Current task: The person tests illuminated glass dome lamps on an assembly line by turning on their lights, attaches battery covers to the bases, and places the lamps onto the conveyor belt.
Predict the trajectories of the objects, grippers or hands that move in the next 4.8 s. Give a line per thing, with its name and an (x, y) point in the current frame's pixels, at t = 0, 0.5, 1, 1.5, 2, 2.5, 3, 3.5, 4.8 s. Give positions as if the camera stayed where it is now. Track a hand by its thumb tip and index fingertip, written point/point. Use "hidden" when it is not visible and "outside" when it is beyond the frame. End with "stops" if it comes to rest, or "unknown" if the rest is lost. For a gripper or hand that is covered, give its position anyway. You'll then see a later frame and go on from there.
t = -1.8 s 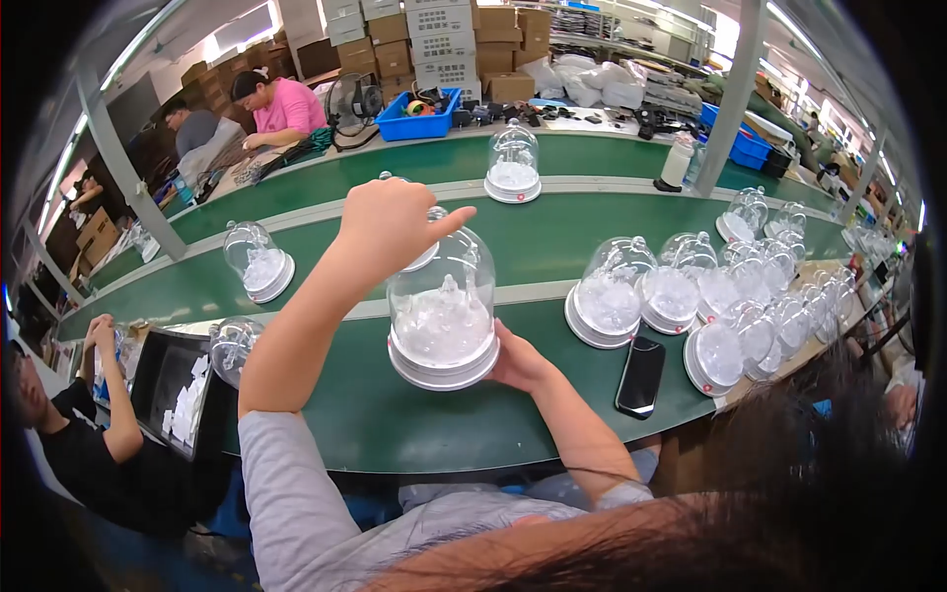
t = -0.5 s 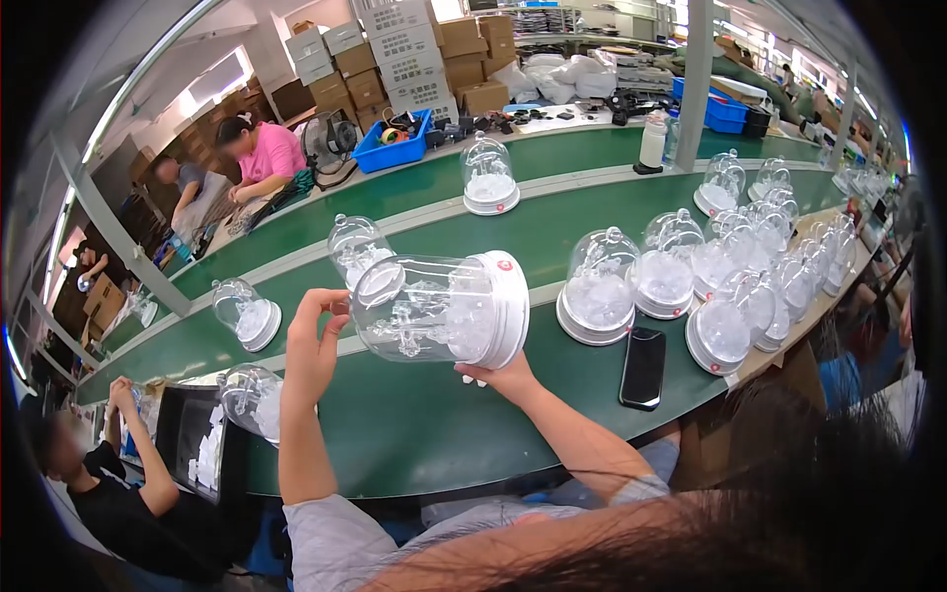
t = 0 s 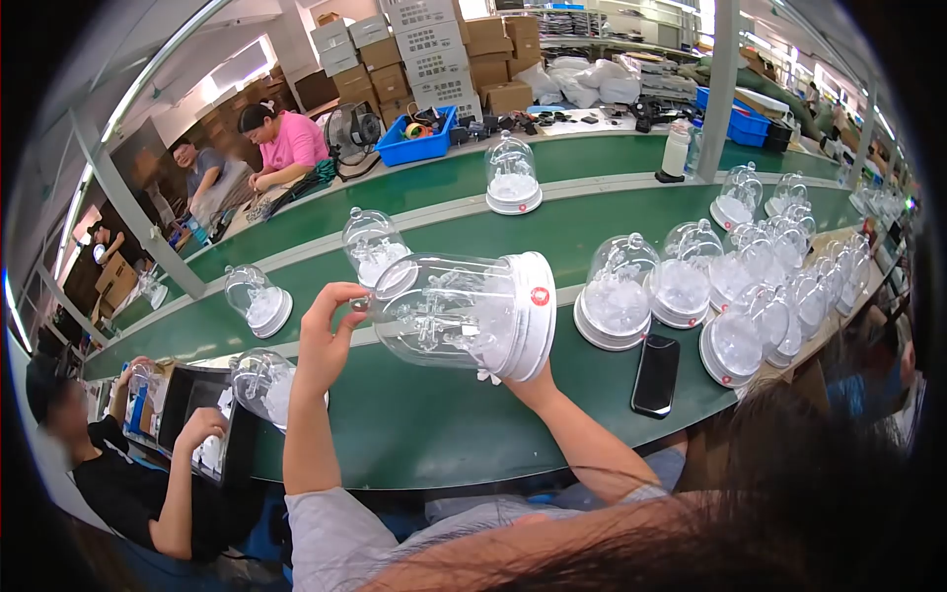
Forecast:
glass dome lamp with white base: (462, 315) (433, 308) (451, 295) (479, 275) (469, 237) (475, 263) (490, 270) (495, 277) (440, 234)
left hand: (359, 316)/(362, 293) (367, 278)/(399, 256) (381, 281)/(405, 262) (451, 209)/(450, 193) (442, 197)/(444, 180) (437, 206)/(455, 188) (461, 226)/(490, 207) (480, 271)/(509, 249) (304, 236)/(292, 223)
right hand: (483, 348)/(489, 309) (516, 318)/(477, 320) (509, 322)/(494, 310) (529, 305)/(515, 294) (511, 313)/(516, 295) (513, 312)/(493, 314) (494, 334)/(497, 317) (491, 336)/(493, 317) (505, 321)/(520, 295)

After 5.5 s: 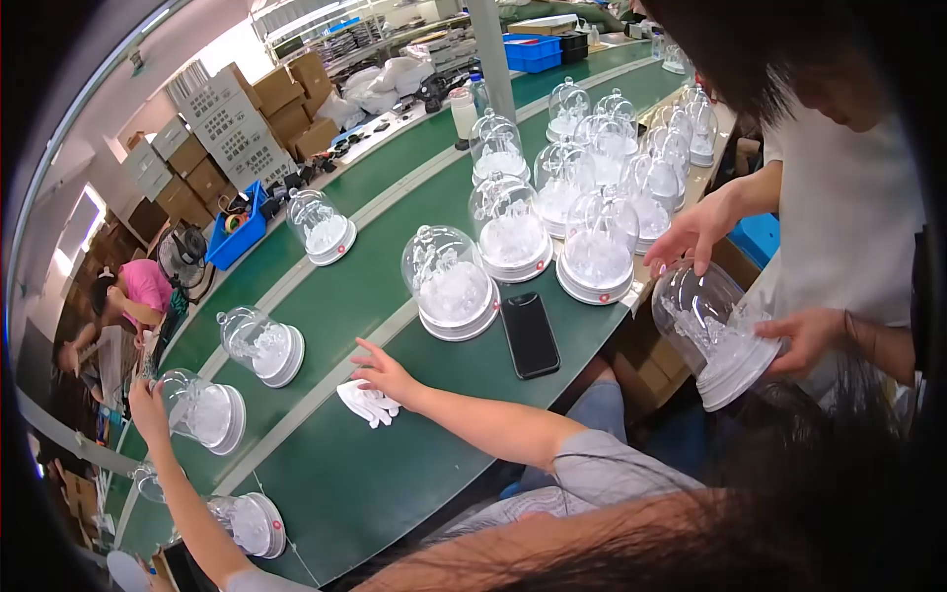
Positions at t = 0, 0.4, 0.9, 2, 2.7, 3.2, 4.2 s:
glass dome lamp with white base: (201, 410) (302, 380) (336, 353) (324, 376) (327, 377) (349, 377) (372, 388)
glass dome lamp with white base: (713, 334) (713, 334) (713, 334) (713, 334) (713, 334) (713, 334) (659, 323)
left hand: (155, 386)/(148, 381) (236, 359)/(227, 347) (258, 339)/(251, 324) (250, 351)/(247, 333) (282, 344)/(274, 328) (318, 345)/(306, 330) (345, 352)/(327, 339)
right hand: (358, 372)/(358, 339) (358, 359)/(342, 375) (366, 348)/(344, 361) (354, 363)/(342, 354) (597, 429)/(586, 416) (678, 392)/(723, 365) (695, 363)/(672, 331)

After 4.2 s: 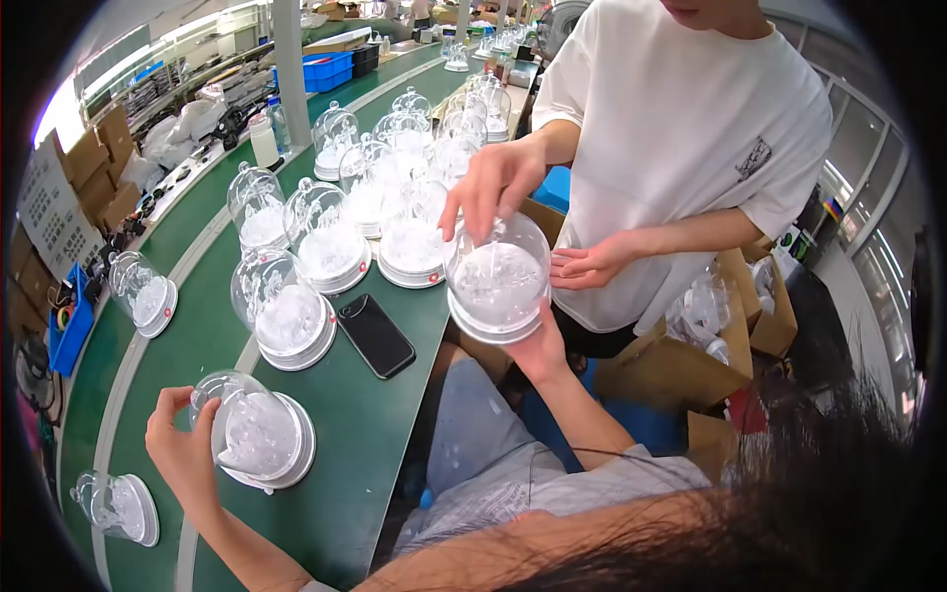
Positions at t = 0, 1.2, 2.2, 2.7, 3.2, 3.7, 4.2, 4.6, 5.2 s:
glass dome lamp with white base: (497, 278) (479, 327) (362, 344) (366, 352) (454, 321) (484, 312) (450, 307) (437, 307) (426, 304)
left hand: (211, 405)/(188, 398) (208, 406)/(185, 401) (326, 410)/(261, 339) (330, 415)/(265, 336) (420, 448)/(391, 374) (405, 409)/(395, 370) (381, 436)/(367, 397) (296, 423)/(279, 378) (142, 396)/(129, 367)
right hand: (546, 296)/(512, 281) (505, 321)/(469, 314) (430, 394)/(441, 346) (430, 397)/(447, 352) (504, 327)/(465, 319) (521, 320)/(490, 314) (492, 297)/(466, 294) (514, 302)/(498, 290) (466, 284)/(453, 274)

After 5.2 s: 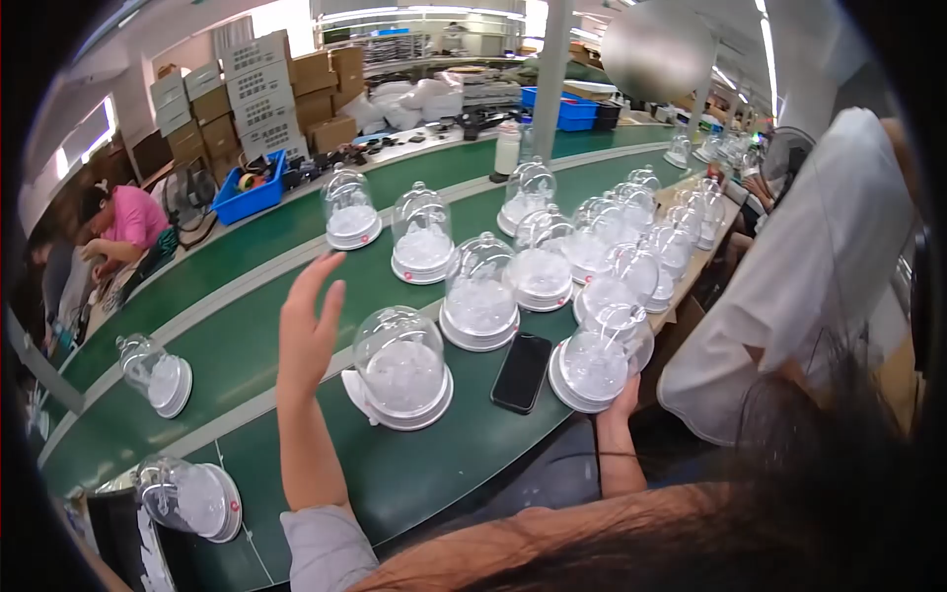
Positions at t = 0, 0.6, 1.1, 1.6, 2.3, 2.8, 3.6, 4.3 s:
glass dome lamp with white base: (401, 367) (403, 365) (404, 377) (401, 387) (419, 368) (412, 371) (392, 388) (288, 329)
left hand: (341, 286)/(341, 259) (398, 327)/(408, 304) (401, 323)/(378, 302) (358, 293)/(380, 302) (371, 369)/(375, 338) (366, 380)/(370, 348) (375, 315)/(373, 302) (260, 304)/(246, 291)
right hand: (634, 361)/(626, 348) (632, 408)/(639, 400) (461, 427)/(444, 406) (466, 408)/(439, 412) (457, 425)/(448, 396) (451, 431)/(442, 398) (460, 403)/(431, 408) (449, 413)/(421, 416)

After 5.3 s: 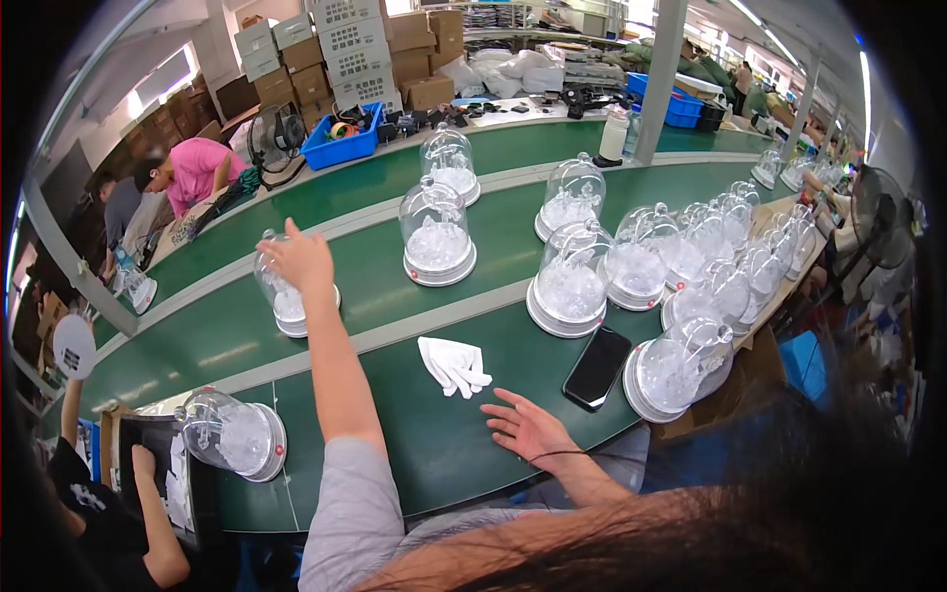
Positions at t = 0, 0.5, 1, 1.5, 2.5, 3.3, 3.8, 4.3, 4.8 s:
glass dome lamp with white base: (436, 232) (436, 232) (433, 252) (451, 345) (445, 357) (471, 344) (490, 332) (532, 319) (532, 319)
left hand: (315, 235)/(285, 221) (411, 186)/(407, 165) (430, 208)/(422, 193) (365, 246)/(369, 236) (434, 297)/(419, 271) (480, 289)/(468, 269) (476, 268)/(465, 252) (494, 267)/(487, 231) (560, 343)/(578, 328)
right hand: (521, 404)/(495, 394) (523, 407)/(499, 396) (521, 410)/(498, 403) (520, 415)/(504, 406) (534, 413)/(555, 419) (569, 314)/(580, 275) (610, 393)/(621, 396) (731, 346)/(741, 327) (724, 340)/(728, 323)

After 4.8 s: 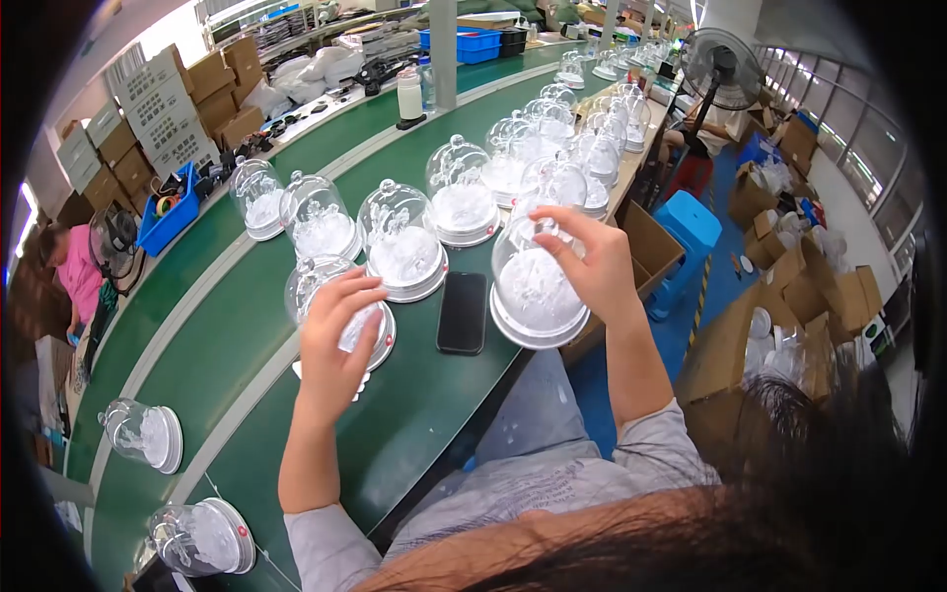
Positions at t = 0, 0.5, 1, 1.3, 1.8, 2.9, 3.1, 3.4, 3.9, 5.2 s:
glass dome lamp with white base: (540, 281) (397, 413) (396, 412) (365, 388) (387, 313) (389, 326) (371, 352) (359, 364) (364, 361) (393, 345)
left hand: (374, 316)/(381, 294) (354, 412)/(344, 384) (387, 410)/(371, 377) (287, 359)/(281, 339) (280, 350)/(267, 326) (309, 309)/(311, 283) (306, 307)/(295, 286) (307, 292)/(297, 264) (319, 277)/(314, 256) (280, 408)/(267, 405)
right hand: (545, 236)/(542, 217) (383, 394)/(363, 332) (447, 345)/(436, 319) (447, 346)/(414, 351) (443, 367)/(460, 311) (442, 376)/(435, 350) (422, 417)/(415, 385) (402, 439)/(393, 408) (405, 435)/(400, 410) (448, 388)/(452, 363)

